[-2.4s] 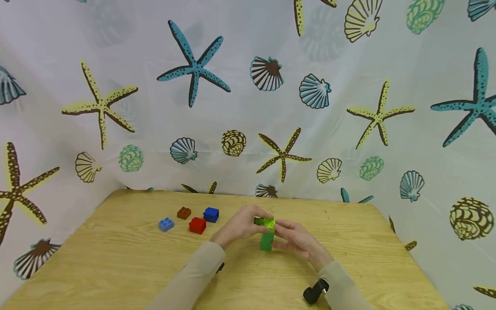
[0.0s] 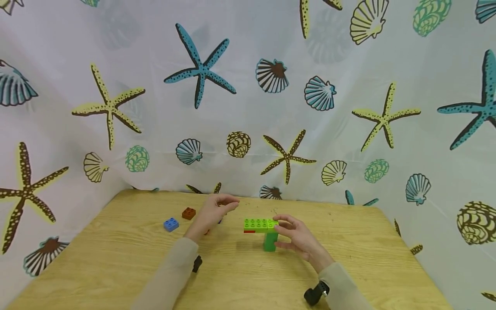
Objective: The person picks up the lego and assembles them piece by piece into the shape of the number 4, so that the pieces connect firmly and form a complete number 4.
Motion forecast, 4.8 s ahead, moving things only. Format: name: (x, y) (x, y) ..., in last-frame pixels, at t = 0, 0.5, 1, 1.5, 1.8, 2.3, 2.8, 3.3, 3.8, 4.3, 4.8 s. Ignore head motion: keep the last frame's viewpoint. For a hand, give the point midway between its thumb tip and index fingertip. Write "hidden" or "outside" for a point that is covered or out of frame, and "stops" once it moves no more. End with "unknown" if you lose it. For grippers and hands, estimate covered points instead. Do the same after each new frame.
dark blue lego brick: (216, 216) (216, 216) (216, 216) (217, 214) (217, 215) (222, 206) (227, 201) (238, 199) (251, 203) (264, 209) (269, 214)
left hand: (228, 197) (214, 200) (211, 206) (211, 207) (211, 208) (215, 199) (222, 196) (232, 192) (241, 196) (252, 201) (257, 205)

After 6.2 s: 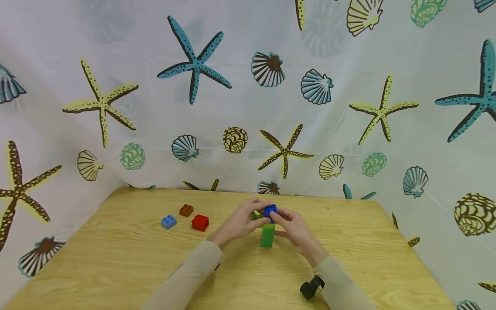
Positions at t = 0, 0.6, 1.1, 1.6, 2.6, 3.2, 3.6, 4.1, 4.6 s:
red lego brick: (200, 223) (200, 223) (200, 223) (200, 223) (200, 223) (200, 223) (201, 224) (205, 215) (210, 208)
left hand: (258, 206) (257, 206) (247, 201) (230, 199) (200, 206) (197, 214) (196, 217) (201, 207) (206, 201)

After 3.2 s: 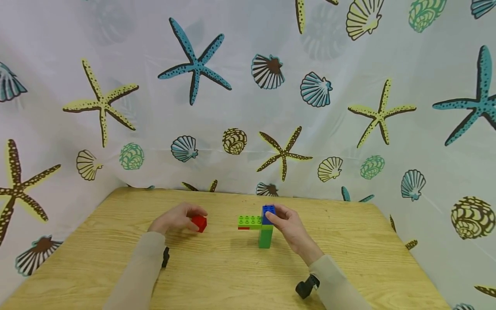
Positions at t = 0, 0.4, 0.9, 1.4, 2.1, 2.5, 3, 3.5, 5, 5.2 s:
red lego brick: (199, 224) (200, 225) (204, 216) (209, 209) (230, 203) (239, 205) (243, 210) stops
left hand: (195, 215) (195, 217) (199, 208) (204, 202) (221, 195) (229, 197) (234, 201) (235, 209) (236, 203) (228, 198)

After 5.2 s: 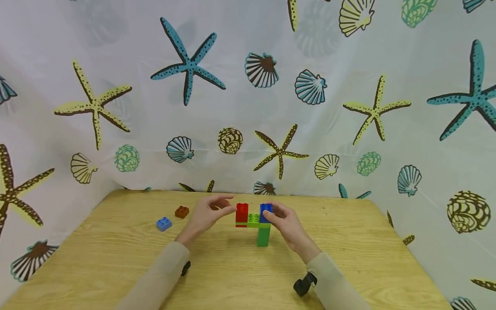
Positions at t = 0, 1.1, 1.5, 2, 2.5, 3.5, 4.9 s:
brown lego brick: (181, 212) (181, 212) (183, 210) (191, 215) (198, 208) (224, 198) (263, 204)
left hand: (224, 198) (183, 201) (181, 205) (186, 210) (195, 202) (217, 192) (251, 198)

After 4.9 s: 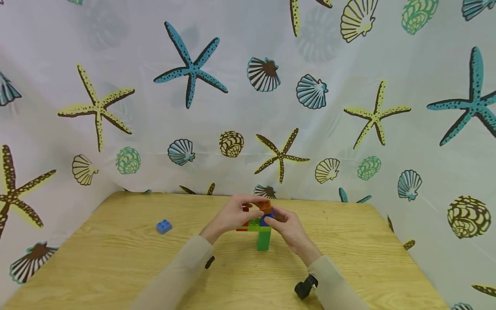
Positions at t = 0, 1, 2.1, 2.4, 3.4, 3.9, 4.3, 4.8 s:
left hand: (252, 201) (255, 203) (250, 199) (237, 193) (201, 193) (187, 195) (174, 206) (166, 211)

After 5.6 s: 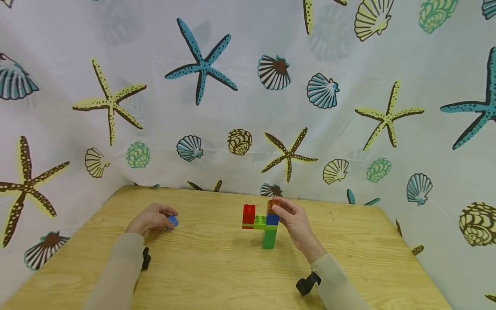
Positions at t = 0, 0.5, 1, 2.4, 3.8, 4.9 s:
light blue lego brick: (173, 221) (179, 218) (188, 208) (233, 202) (251, 206) (250, 209)
left hand: (171, 213) (176, 208) (186, 199) (223, 194) (241, 198) (241, 203)

